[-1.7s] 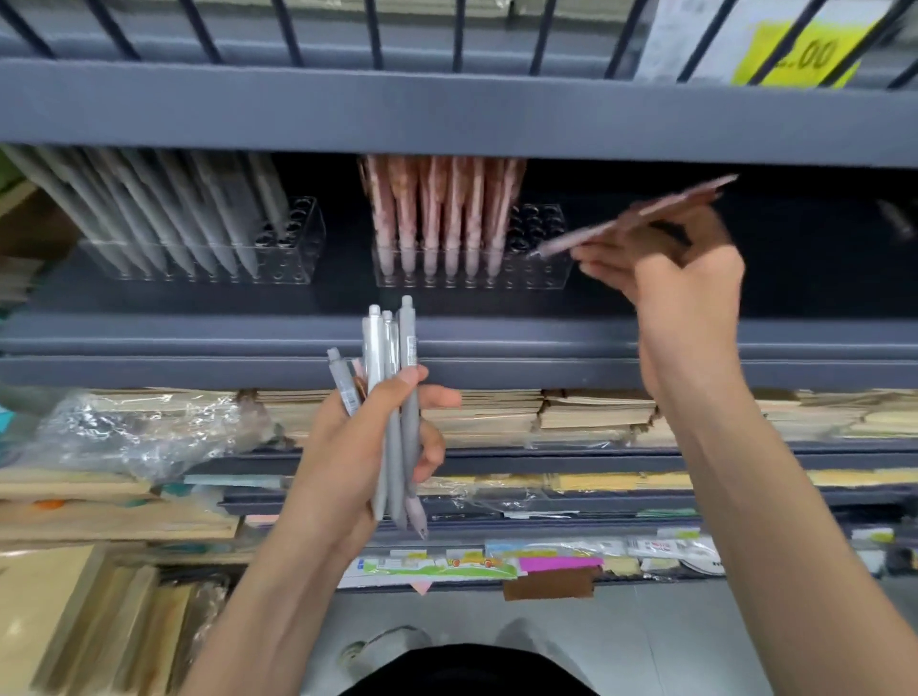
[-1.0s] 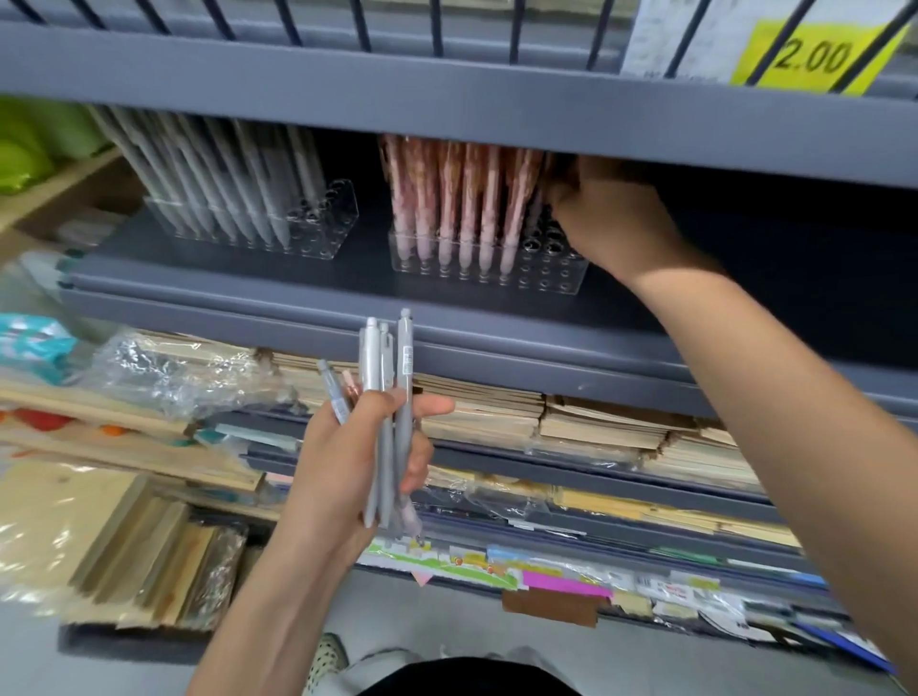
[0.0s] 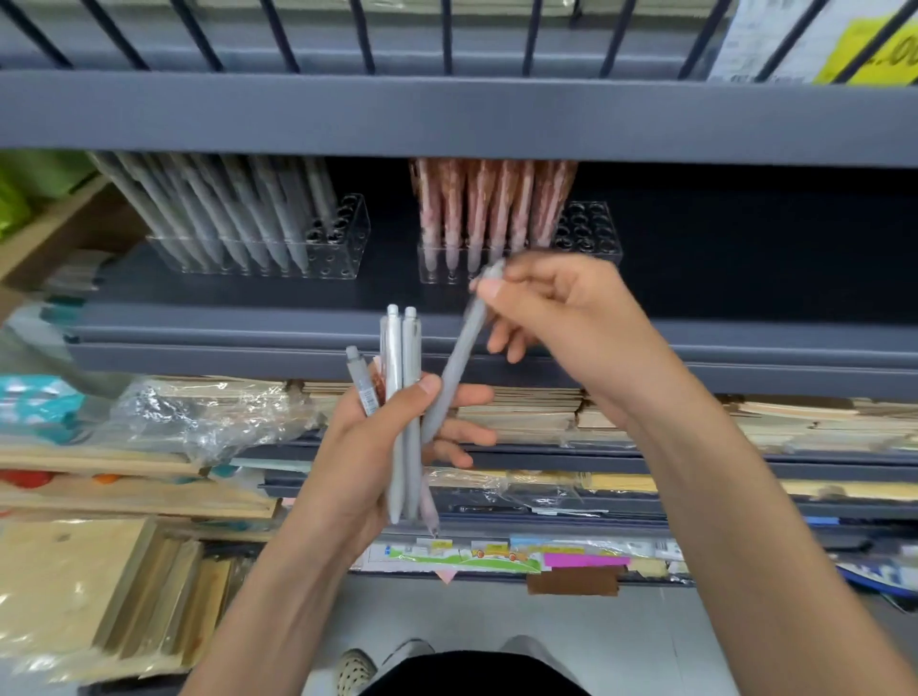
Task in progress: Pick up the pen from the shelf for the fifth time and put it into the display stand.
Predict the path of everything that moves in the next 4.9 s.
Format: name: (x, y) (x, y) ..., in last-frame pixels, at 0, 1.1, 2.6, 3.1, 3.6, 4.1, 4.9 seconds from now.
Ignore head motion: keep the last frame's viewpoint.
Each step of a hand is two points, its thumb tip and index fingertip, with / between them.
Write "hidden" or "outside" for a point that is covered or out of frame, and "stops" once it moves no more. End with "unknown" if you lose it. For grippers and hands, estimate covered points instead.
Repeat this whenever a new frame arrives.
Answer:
bunch of mostly gray pens: (397, 419) (151, 424) (224, 437) (170, 448) (132, 454) (148, 454) (159, 461)
gray pen: (462, 352) (326, 194) hidden hidden hidden hidden hidden
light gray pen: (412, 409) (165, 411) (277, 348) (331, 192) (308, 201) (314, 204) (307, 211)
white pen: (394, 405) (153, 417) (232, 422) (186, 421) (156, 426) (172, 422) (219, 397)
gray pen: (366, 390) (118, 391) (191, 414) (131, 420) (92, 426) (105, 426) (137, 427)
left hand: (435, 378)/(447, 374) (180, 383)/(177, 406) (236, 385)/(272, 408) (173, 384)/(212, 401) (162, 404)/(147, 429) (170, 405)/(170, 420) (211, 402)/(219, 407)
right hand: (484, 288)/(479, 303) (326, 168)/(343, 192) (288, 295)/(291, 291) (335, 197)/(334, 182) (302, 182)/(317, 176) (312, 201)/(328, 197) (225, 332)/(247, 344)

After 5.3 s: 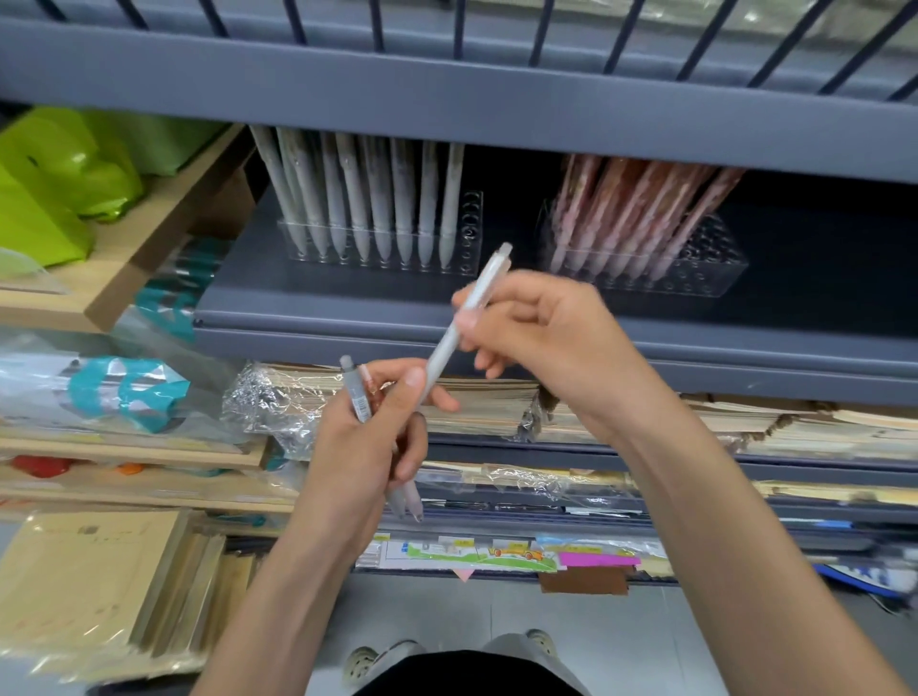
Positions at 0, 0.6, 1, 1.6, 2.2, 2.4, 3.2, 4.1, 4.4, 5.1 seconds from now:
bunch of mostly gray pens: (382, 436) (359, 427) (342, 424) (357, 419) (394, 408) (430, 407) hidden hidden hidden hidden
white pen: (465, 321) (526, 175) hidden hidden (474, 187) stops
pink pen: hidden (369, 427) (353, 413) (369, 408) (414, 397) (455, 396) (715, 331) (707, 203) (694, 207) hidden
gray pen: (360, 400) (350, 414) (336, 414) (350, 413) (383, 406) (417, 405) (610, 404) (623, 427) (602, 424) (527, 390)
left hand: (411, 369)/(432, 384) (374, 372)/(367, 375) (345, 356)/(379, 360) (357, 358)/(389, 369) (397, 352)/(428, 365) (436, 356)/(467, 369) (645, 372)/(670, 396) (654, 396)/(646, 404) (623, 419)/(637, 413) (528, 399)/(531, 385)
right hand: (462, 321)/(456, 314) (518, 188)/(518, 188) (502, 163)/(507, 163) (496, 174)/(490, 168) (447, 317)/(441, 320) (466, 348)/(465, 348) (698, 336)/(695, 337) (721, 190)/(711, 195) (710, 189)/(706, 181) (708, 272)/(700, 271)

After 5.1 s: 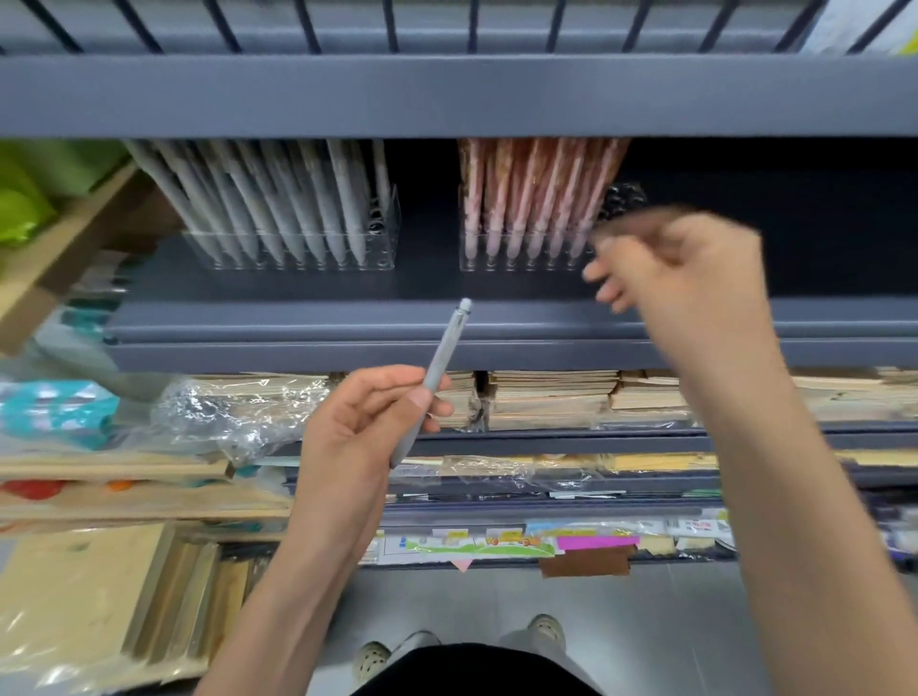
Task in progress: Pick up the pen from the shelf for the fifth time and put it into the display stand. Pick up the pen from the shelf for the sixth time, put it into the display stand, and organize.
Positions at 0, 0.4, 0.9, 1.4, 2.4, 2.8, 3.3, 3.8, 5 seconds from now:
gray pen: (432, 380) (385, 337) (393, 170) (383, 172) (383, 182) (383, 182) hidden hidden hidden
left hand: (425, 390)/(425, 376) (347, 372)/(347, 348) (303, 345)/(287, 300) (300, 342)/(281, 297) (229, 359)/(257, 333) (329, 591)/(347, 593) (463, 685)/outside (691, 569)/(699, 579) unknown
right hand: (603, 245)/(589, 245) (396, 302)/(390, 309) (445, 210)/(430, 227) (381, 130)/(406, 135) (433, 266)/(422, 266) (617, 613)/(610, 611) outside outside outside

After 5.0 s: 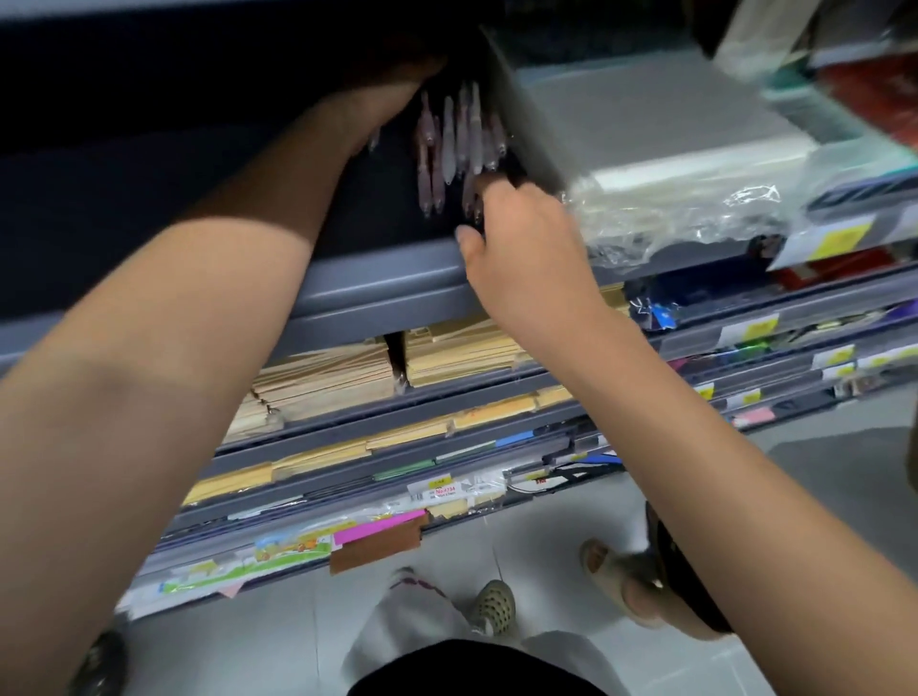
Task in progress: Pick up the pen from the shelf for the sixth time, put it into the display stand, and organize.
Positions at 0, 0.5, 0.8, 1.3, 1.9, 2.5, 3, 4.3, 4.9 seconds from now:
bunch of pink and gray pens: hidden (445, 136) (437, 145) (426, 140) (418, 147) (411, 137) (415, 144) (414, 148) (414, 137)
pink pen: hidden hidden hidden hidden hidden hidden hidden (514, 100) (587, 143)
right hand: (470, 219)/(481, 217) (510, 234)/(494, 236) (498, 235)/(489, 227) (442, 206)/(452, 202) (382, 217)/(430, 179) (383, 186)/(434, 137) (471, 174)/(467, 152) (529, 125)/(541, 140) (589, 164)/(587, 195)

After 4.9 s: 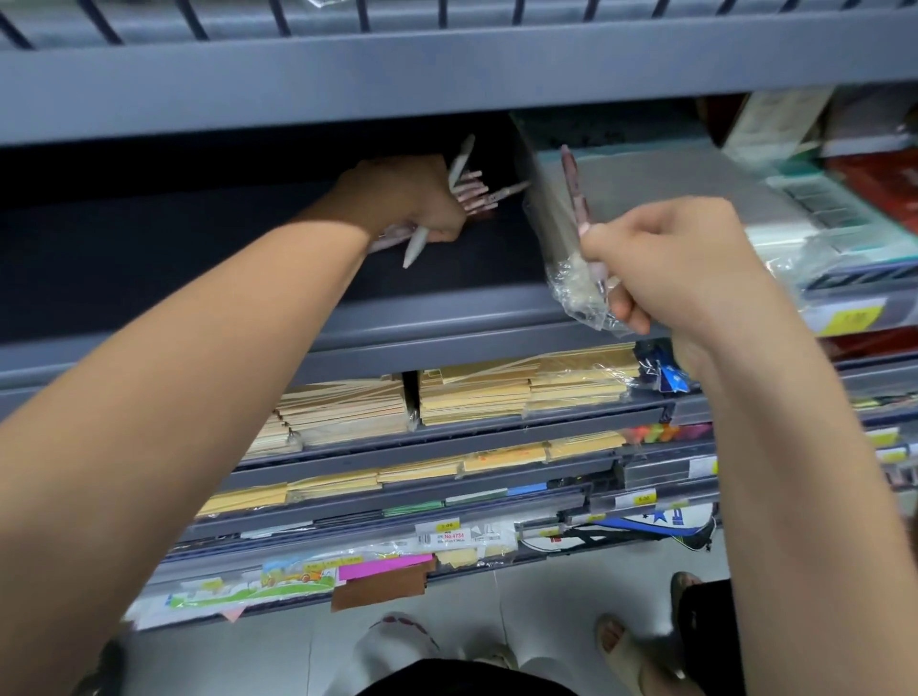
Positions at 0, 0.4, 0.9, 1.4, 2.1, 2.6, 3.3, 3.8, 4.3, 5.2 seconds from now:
bunch of pink and gray pens: (442, 205) (392, 228) (86, 365) outside outside outside outside outside outside outside
pink pen: (582, 222) (572, 253) (320, 315) outside outside outside outside hidden hidden hidden
pink pen: hidden hidden (18, 276) outside outside outside outside outside outside outside
left hand: (431, 236)/(416, 240) (398, 259)/(360, 266) (170, 404)/(155, 389) outside outside outside outside outside outside outside
right hand: (584, 239)/(585, 265) (572, 308)/(561, 307) (331, 366)/(304, 341) outside outside outside outside outside outside outside

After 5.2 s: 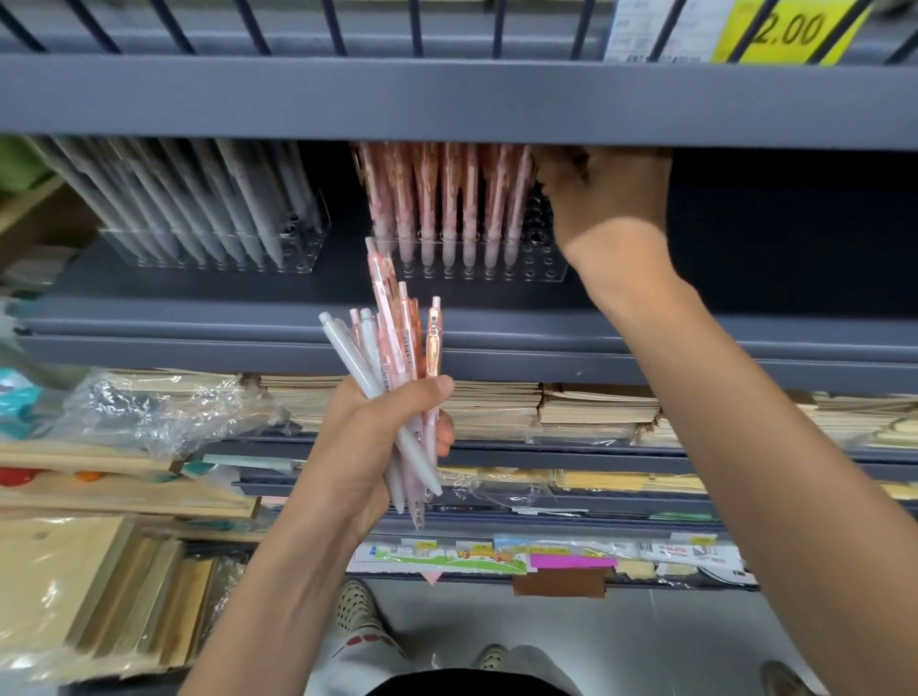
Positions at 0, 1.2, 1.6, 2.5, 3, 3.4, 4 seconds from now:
bunch of pink and gray pens: (397, 387) (448, 425) (425, 427) (426, 430) (439, 431) (432, 439) (393, 446)
pink pen: (390, 319) (565, 258) (597, 167) (536, 186) stops
pink pen: (433, 376) (484, 407) (455, 404) (470, 409) (492, 412) (525, 339) (603, 173)
pink pen: hidden (469, 382) (437, 383) (445, 388) (467, 387) (463, 402) (425, 413)
left hand: (452, 387)/(432, 377) (513, 428)/(484, 409) (475, 408)/(459, 405) (471, 416)/(475, 417) (493, 413)/(493, 409) (488, 426)/(489, 431) (448, 419)/(442, 427)
right hand: (551, 137)/(549, 142) (606, 215)/(587, 224) (637, 177)/(640, 155) (559, 165)/(561, 143) (492, 360)/(497, 371) (544, 311)/(531, 321) (629, 186)/(620, 172)

